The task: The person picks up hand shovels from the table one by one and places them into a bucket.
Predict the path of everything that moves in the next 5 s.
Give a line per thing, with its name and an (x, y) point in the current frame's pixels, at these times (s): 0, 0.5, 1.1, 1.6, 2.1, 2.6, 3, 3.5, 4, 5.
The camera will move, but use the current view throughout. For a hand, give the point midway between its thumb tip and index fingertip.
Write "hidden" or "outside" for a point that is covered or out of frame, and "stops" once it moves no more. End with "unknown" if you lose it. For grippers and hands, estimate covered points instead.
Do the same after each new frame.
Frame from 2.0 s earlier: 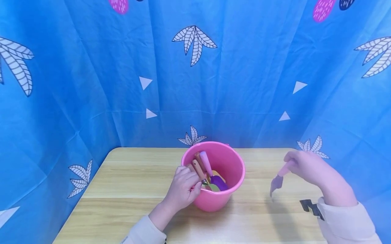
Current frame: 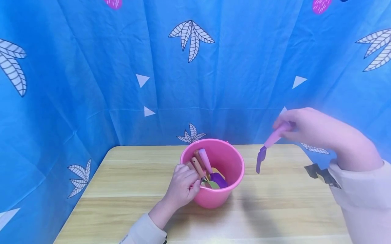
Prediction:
purple hand shovel with pink handle: (266, 146) (259, 141) (245, 138) (238, 143) (233, 150) (229, 158) (228, 165) (224, 173) (221, 174) (215, 172)
right hand: (276, 135) (270, 127) (256, 122) (245, 128) (238, 136) (233, 145) (229, 154) (222, 167) (217, 168) (208, 157)

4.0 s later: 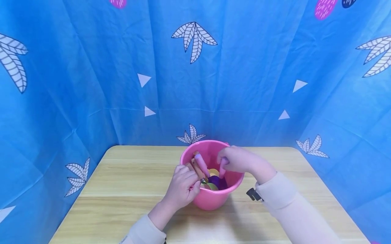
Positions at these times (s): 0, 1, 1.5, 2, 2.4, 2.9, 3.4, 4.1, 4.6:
purple hand shovel with pink handle: (222, 176) (216, 174) (212, 175) stops
right hand: (218, 169) (208, 158) (210, 155) (214, 158) (219, 165) (220, 181) (221, 192) (221, 195) unknown

